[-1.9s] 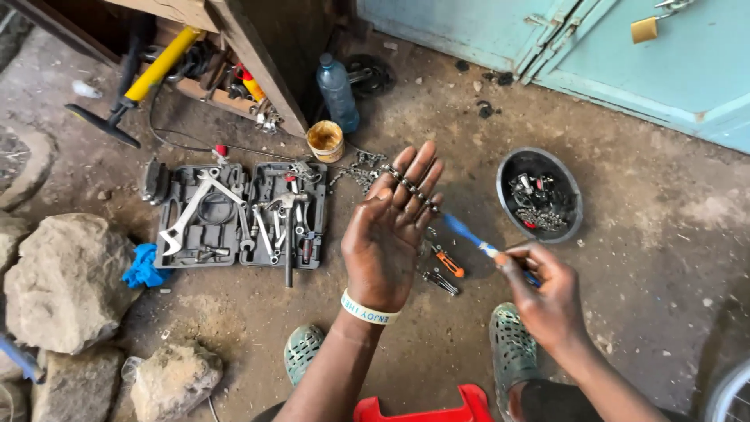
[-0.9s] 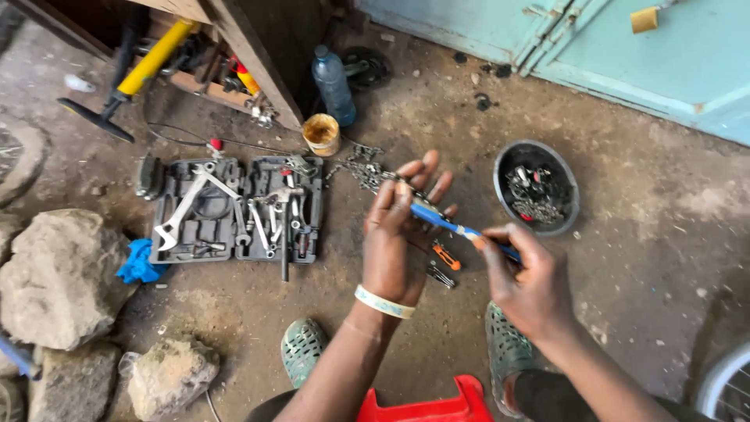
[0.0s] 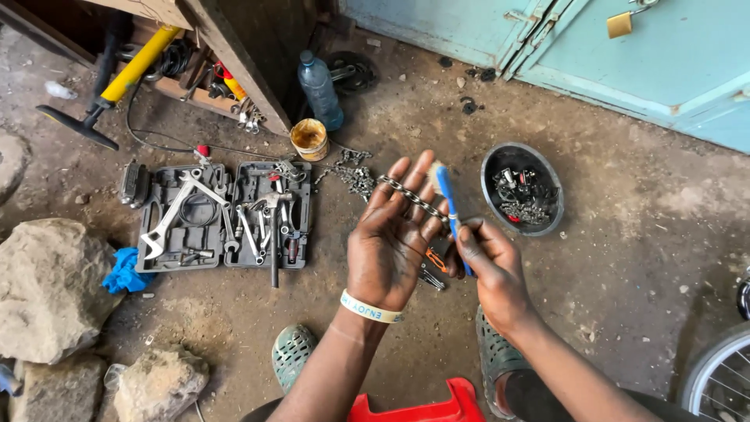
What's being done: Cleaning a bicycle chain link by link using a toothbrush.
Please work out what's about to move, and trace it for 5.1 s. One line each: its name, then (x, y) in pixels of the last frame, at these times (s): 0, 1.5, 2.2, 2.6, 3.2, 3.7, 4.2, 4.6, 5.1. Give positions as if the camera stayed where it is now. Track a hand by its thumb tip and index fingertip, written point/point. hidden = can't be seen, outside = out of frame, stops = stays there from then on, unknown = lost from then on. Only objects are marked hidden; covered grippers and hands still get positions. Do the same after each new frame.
blue toothbrush: (452, 218) (455, 235) (462, 251) (429, 226) (448, 213) (423, 219) (414, 236) (420, 233) (436, 209)
metal bicycle chain: (412, 197) (400, 192) (393, 198) (387, 181) (381, 188) (373, 191) (363, 192) (376, 198) (384, 190)
left hand: (402, 197)/(408, 165) (389, 187)/(410, 161) (374, 187)/(393, 162) (391, 186)/(403, 159) (375, 187)/(382, 150) (385, 198)/(379, 173) (355, 183)/(354, 174) (378, 193)/(379, 185) (375, 185)/(380, 161)
right hand: (460, 234)/(453, 242) (469, 247)/(462, 251) (474, 264)/(468, 267) (439, 232)/(432, 243) (457, 223)/(449, 221) (436, 226)/(438, 226) (430, 252)/(426, 253) (436, 243)/(435, 245) (445, 225)/(438, 227)

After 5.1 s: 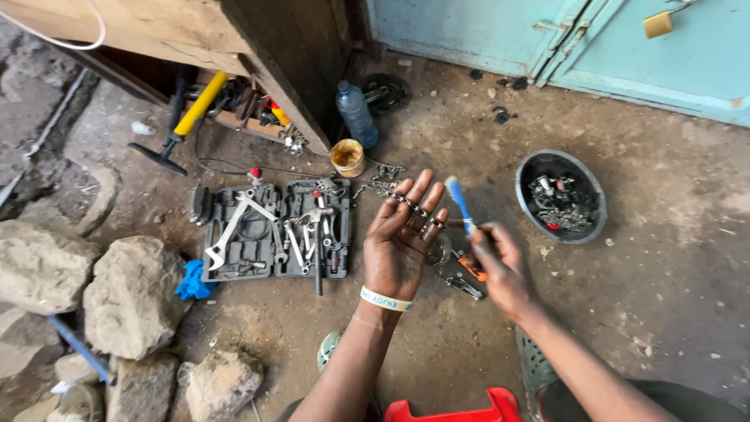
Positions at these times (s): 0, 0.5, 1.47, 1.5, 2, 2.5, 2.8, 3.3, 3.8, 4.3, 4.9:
blue toothbrush: (468, 222) (459, 211) (456, 238) (456, 241) (476, 241) (465, 248) (462, 248) (487, 242) (477, 220) (452, 246) (466, 238)
metal bicycle chain: (416, 207) (431, 206) (417, 207) (415, 206) (397, 201) (411, 205) (415, 207) (411, 206) (429, 211) (434, 216) (413, 213)
left hand: (407, 203)/(411, 182) (427, 207)/(442, 186) (415, 211)/(439, 196) (410, 209)/(432, 193) (383, 198)/(398, 175) (421, 214)/(427, 184) (418, 212)/(425, 181) (405, 205)/(408, 171) (438, 216)/(436, 188) (426, 211)/(439, 199) (399, 205)/(411, 196)
right hand: (477, 236)/(471, 238) (471, 226)/(464, 232) (469, 256)/(462, 261) (469, 259)/(463, 263) (489, 256)/(484, 257) (472, 246)/(473, 268) (471, 247)/(470, 266) (499, 247)/(495, 255) (487, 225)/(475, 238) (463, 250)/(470, 250) (474, 247)/(484, 249)

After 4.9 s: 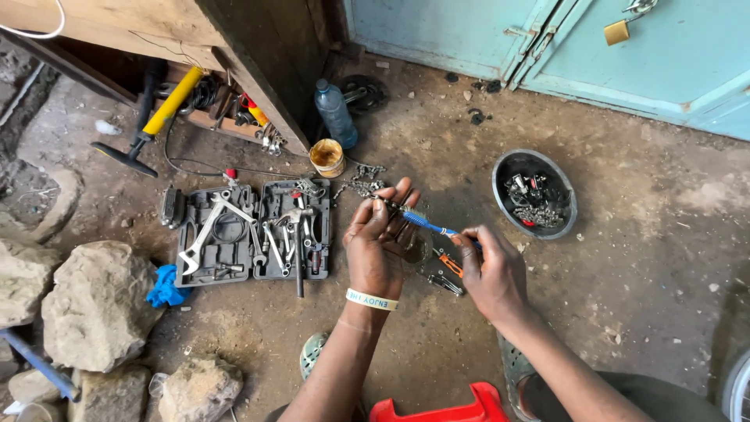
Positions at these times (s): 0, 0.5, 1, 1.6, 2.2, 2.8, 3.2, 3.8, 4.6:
blue toothbrush: (445, 232) (443, 235) (447, 235) (457, 226) (447, 241) (467, 225) (488, 229) (447, 240) (447, 244)
metal bicycle chain: (394, 207) (403, 211) (394, 207) (395, 203) (398, 202) (404, 200) (427, 208) (406, 208) (409, 216)
left hand: (379, 199)/(392, 190) (400, 208)/(417, 203) (380, 196)/(396, 191) (412, 210)/(406, 181) (413, 210)/(412, 181) (421, 209)/(415, 176) (436, 218)/(426, 176) (400, 204)/(409, 192) (402, 206)/(417, 203)
right hand: (454, 241)/(463, 243) (451, 244)/(455, 247) (459, 245)/(459, 248) (470, 224)/(462, 252) (454, 239)/(452, 261) (454, 243)/(456, 244) (451, 238)/(454, 229) (456, 250)/(454, 261) (459, 254)/(458, 267)

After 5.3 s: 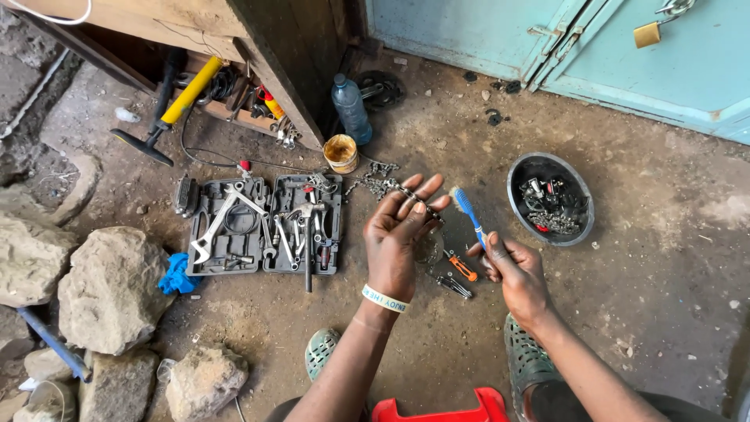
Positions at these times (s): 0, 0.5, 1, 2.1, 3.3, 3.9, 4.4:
blue toothbrush: (478, 230) (466, 240) (474, 241) (504, 220) hidden (470, 236) (485, 244)
metal bicycle chain: (416, 198) (429, 198) (433, 203) (445, 206) (423, 207) (440, 209) (435, 210)
left hand: (425, 207)/(424, 179) (442, 214)/(445, 184) (443, 216)/(447, 185) (450, 211)/(457, 198) (426, 210)/(435, 201) (424, 204)/(446, 198) (423, 200)/(443, 196)
right hand: (492, 234)/(470, 252) (474, 237)/(466, 270) (470, 233)/(475, 268) (474, 234)/(472, 229) (452, 239)/(454, 239) (486, 248)/(486, 245) (499, 257)/(499, 254)

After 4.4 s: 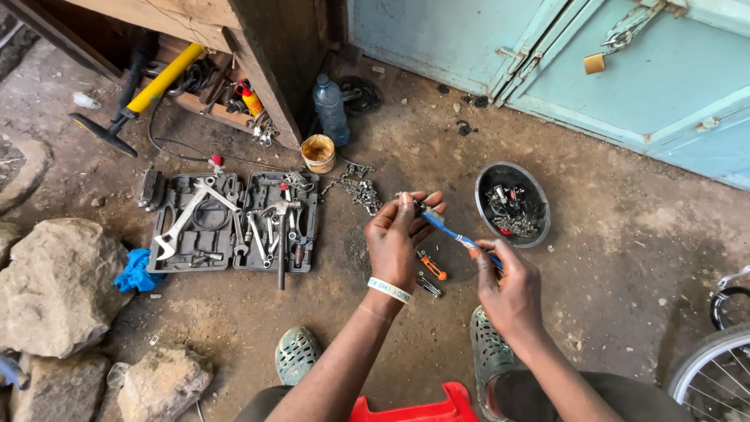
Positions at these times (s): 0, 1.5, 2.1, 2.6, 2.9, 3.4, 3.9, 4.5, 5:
blue toothbrush: (462, 239) (471, 252) (490, 221) (484, 214) (449, 227) (442, 232) (458, 233) (479, 217) (495, 208)
metal bicycle chain: (418, 205) (440, 211) (429, 200) (437, 203) (411, 199) (418, 206) (408, 203) (419, 204) (436, 198)
left hand: (408, 195)/(426, 193) (444, 216)/(453, 206) (419, 195)/(431, 185) (437, 204)/(442, 196) (421, 203)/(424, 195) (407, 198)/(418, 196) (398, 196)/(411, 197) (404, 204)/(421, 197) (421, 214)/(428, 186)
right hand: (474, 252)/(474, 249) (480, 249)/(470, 277) (485, 240)/(472, 243) (459, 226)/(458, 224) (459, 234)/(449, 236) (450, 242)/(451, 252) (463, 241)/(474, 249) (463, 239)/(463, 227) (470, 222)/(471, 216)

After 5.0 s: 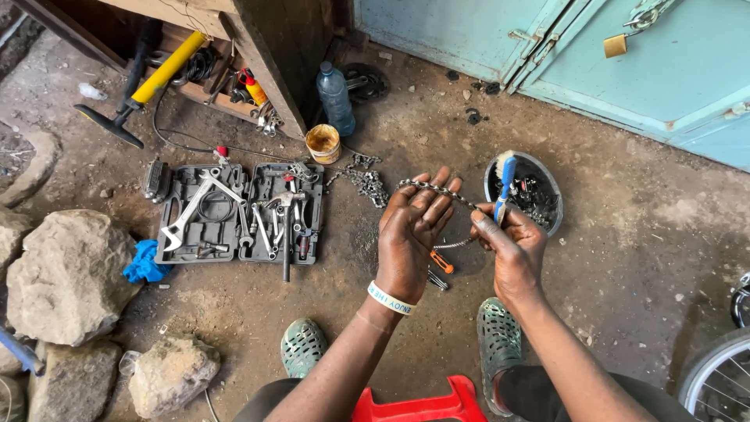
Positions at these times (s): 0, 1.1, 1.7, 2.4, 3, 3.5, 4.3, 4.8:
blue toothbrush: (502, 199) (539, 184) (479, 193) (440, 209) hidden hidden (446, 240) (451, 244)
metal bicycle chain: (439, 190) (451, 204) (438, 207) (415, 205) (409, 208) (400, 209) (404, 207) (408, 209)
left hand: (423, 207)/(431, 177) (446, 203)/(470, 194) (426, 193)/(445, 191) (397, 188)/(421, 189) (395, 192)/(420, 187) (389, 193)/(411, 188) (397, 200)/(411, 196) (391, 201)/(407, 198)
right hand: (475, 214)/(476, 208) (484, 213)/(482, 208) (462, 217)/(463, 211) (441, 220)/(439, 224) (421, 243)/(425, 247) (418, 243)/(425, 240) (458, 258)/(458, 256) (463, 260)/(462, 260)

